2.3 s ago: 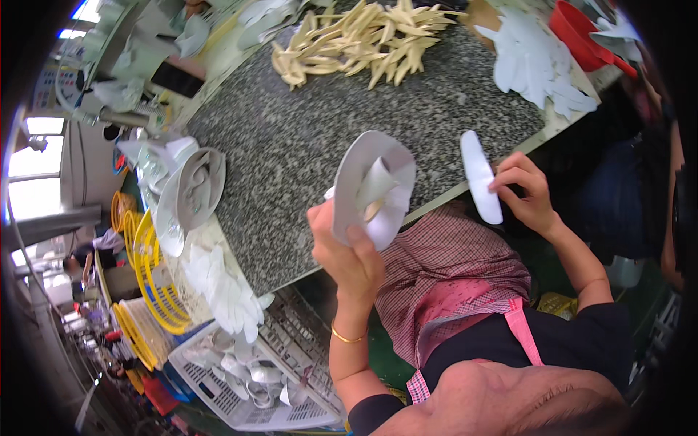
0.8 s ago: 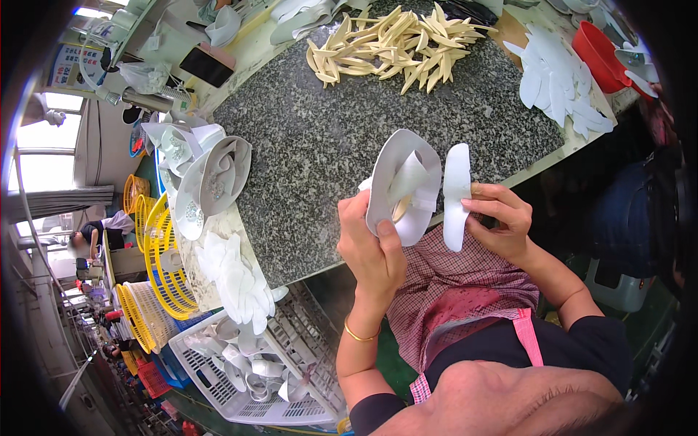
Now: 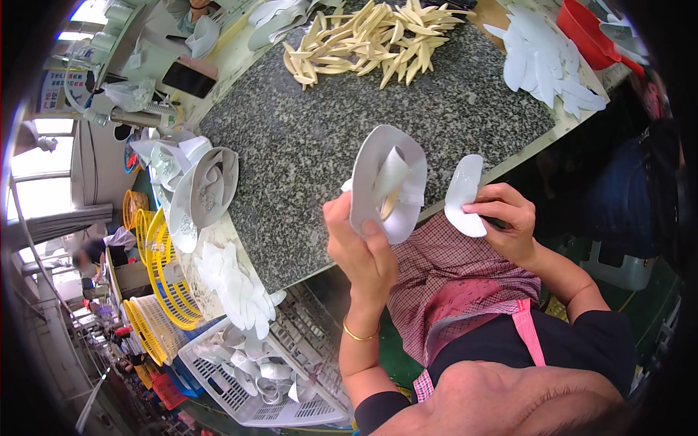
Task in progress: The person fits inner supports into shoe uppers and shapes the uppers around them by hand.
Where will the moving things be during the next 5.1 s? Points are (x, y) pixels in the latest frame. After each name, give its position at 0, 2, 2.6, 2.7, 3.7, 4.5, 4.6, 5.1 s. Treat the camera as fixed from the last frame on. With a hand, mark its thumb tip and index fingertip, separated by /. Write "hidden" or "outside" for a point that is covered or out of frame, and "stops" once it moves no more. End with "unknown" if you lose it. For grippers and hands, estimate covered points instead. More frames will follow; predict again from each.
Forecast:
white shoe upper with rhinestone bow: (388, 184) (396, 191) (395, 192) (395, 192) (391, 201) (390, 216) (391, 214) (391, 203)
left hand: (370, 215)/(352, 189) (389, 226)/(368, 197) (389, 227)/(365, 199) (389, 227)/(365, 199) (382, 235)/(359, 209) (378, 254)/(363, 249) (384, 252)/(368, 249) (381, 243)/(374, 250)
right hand: (472, 217)/(465, 207) (422, 220)/(423, 208) (423, 220)/(423, 207) (422, 219)/(422, 207) (426, 240)/(422, 212) (435, 218)/(422, 214) (439, 221)/(421, 213) (429, 229)/(415, 221)

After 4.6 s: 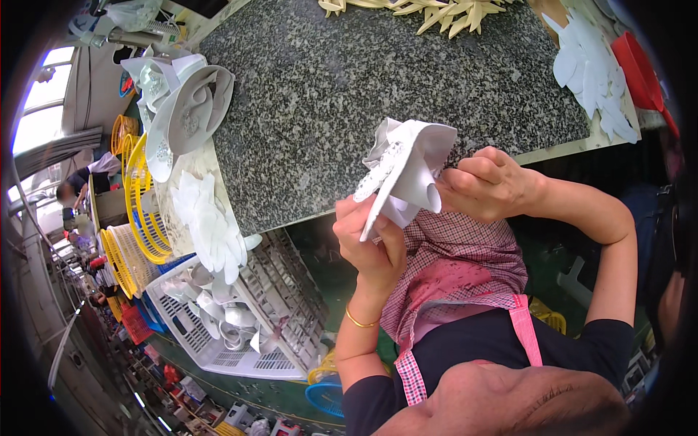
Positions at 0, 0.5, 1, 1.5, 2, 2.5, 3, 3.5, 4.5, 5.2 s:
white shoe upper with rhinestone bow: (404, 171) (406, 158) (396, 165) (391, 177) (389, 176) (395, 175) (407, 166) (407, 166) (412, 163) (418, 169)
left hand: (388, 213)/(370, 205) (385, 201)/(376, 207) (372, 203)/(362, 212) (369, 214)/(360, 223) (369, 215)/(359, 225) (373, 213)/(363, 221) (378, 205)/(367, 214) (385, 206)/(375, 216) (389, 204)/(376, 213) (378, 200)/(370, 200)
right hand: (451, 192)/(437, 179) (439, 198)/(427, 186) (423, 192)/(413, 173) (416, 199)/(408, 180) (419, 194)/(406, 182) (434, 202)/(412, 182) (440, 199)/(430, 186) (428, 196)/(428, 187) (436, 211)/(418, 197) (434, 222)/(423, 198)

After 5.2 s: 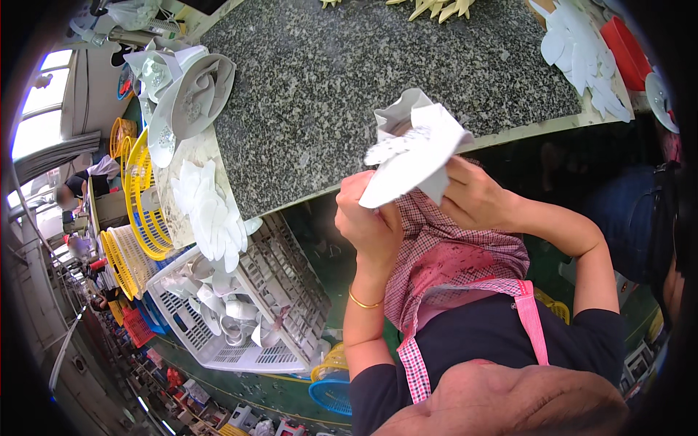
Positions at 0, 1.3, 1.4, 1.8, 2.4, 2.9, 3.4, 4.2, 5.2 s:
white shoe upper with rhinestone bow: (414, 147) (456, 115) (454, 113) (460, 118) (461, 115) (459, 114) (454, 117) (392, 152) (392, 121)
left hand: (377, 177)/(369, 177) (430, 171)/(439, 141) (431, 171)/(438, 142) (430, 168)/(440, 143) (426, 166)/(440, 143) (427, 166)/(439, 144) (425, 167)/(438, 141) (382, 207)/(389, 199) (394, 183)/(407, 164)
right hand: (434, 201)/(421, 176) (464, 130)/(486, 102) (465, 128)/(486, 101) (480, 126)/(494, 95) (483, 127)/(500, 93) (480, 126)/(502, 88) (504, 141)/(514, 125) (452, 178)/(455, 175) (450, 160)/(452, 156)

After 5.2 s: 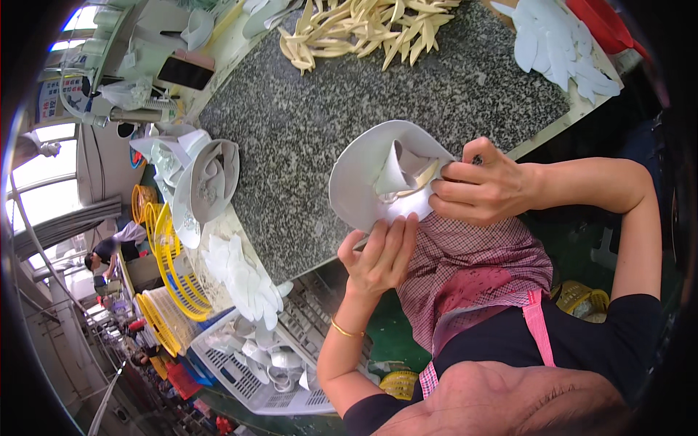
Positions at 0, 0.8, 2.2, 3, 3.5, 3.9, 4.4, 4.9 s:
white shoe upper with rhinestone bow: (389, 177) (366, 181) (442, 330) (444, 345) (452, 334) (455, 311) (461, 271) (416, 136)
left hand: (403, 232)/(411, 213) (389, 221)/(396, 215) (446, 294)/(452, 276) (461, 302)/(470, 285) (467, 292)/(477, 274) (458, 284)/(465, 265) (453, 273)/(459, 252) (429, 165)/(408, 124)
right hand: (449, 202)/(449, 198) (429, 204)/(435, 202) (457, 368)/(456, 345) (420, 377)/(434, 348) (416, 374)/(431, 336) (387, 345)/(407, 304) (370, 294)/(389, 262) (444, 30)/(425, 42)

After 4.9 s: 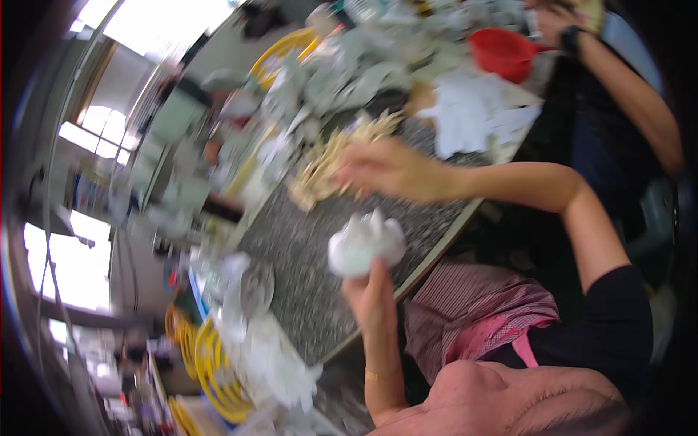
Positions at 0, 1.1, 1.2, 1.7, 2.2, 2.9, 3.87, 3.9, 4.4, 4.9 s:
white shoe upper with rhinestone bow: (366, 245) (372, 268) (373, 268) (375, 273) (376, 280) (369, 282) (367, 285) (368, 286) (378, 289) (388, 307)
left hand: (377, 260)/(362, 240) (370, 284)/(371, 266) (372, 285)/(373, 268) (386, 286)/(374, 274) (385, 295)/(367, 279) (390, 300)/(373, 283) (389, 304)/(381, 287) (390, 304)/(383, 287) (382, 319)/(382, 292) (385, 319)/(386, 297)
right hand: (342, 185)/(341, 191) (348, 247)/(362, 245) (350, 245)/(363, 245) (350, 261)/(361, 258) (351, 267)/(360, 263) (346, 264)/(350, 256) (399, 296)/(390, 284) (399, 296)/(391, 285) (416, 303)/(408, 293) (434, 319)/(424, 310)

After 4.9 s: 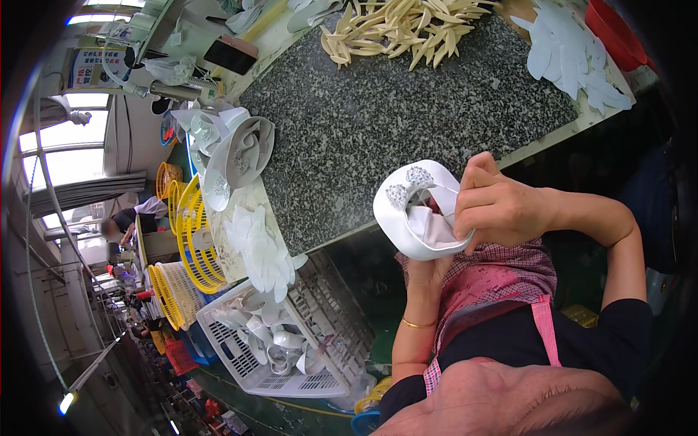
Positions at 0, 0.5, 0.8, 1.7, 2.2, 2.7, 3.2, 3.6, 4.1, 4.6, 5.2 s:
white shoe upper with rhinestone bow: (421, 209) (435, 199) (441, 204) (446, 209) (448, 215) (453, 217) (454, 206) (427, 188) (423, 200) (425, 190) (420, 193)
left hand: (408, 220)/(417, 194) (444, 217)/(435, 209) (447, 232)/(435, 219) (463, 235)/(450, 226) (460, 247)/(456, 241) (463, 248)/(459, 242) (468, 238)/(461, 217) (443, 223)/(429, 201) (465, 222)/(437, 198) (462, 216)/(445, 194) (448, 214)/(438, 196)
right hand: (470, 250)/(467, 236) (482, 246)/(482, 230) (490, 240)/(490, 224) (492, 240)/(495, 229) (494, 247)/(498, 236) (497, 250)/(503, 238) (499, 247)/(507, 234) (474, 218)/(477, 207) (471, 240)/(477, 212) (460, 235)/(467, 213) (463, 238)/(470, 220)

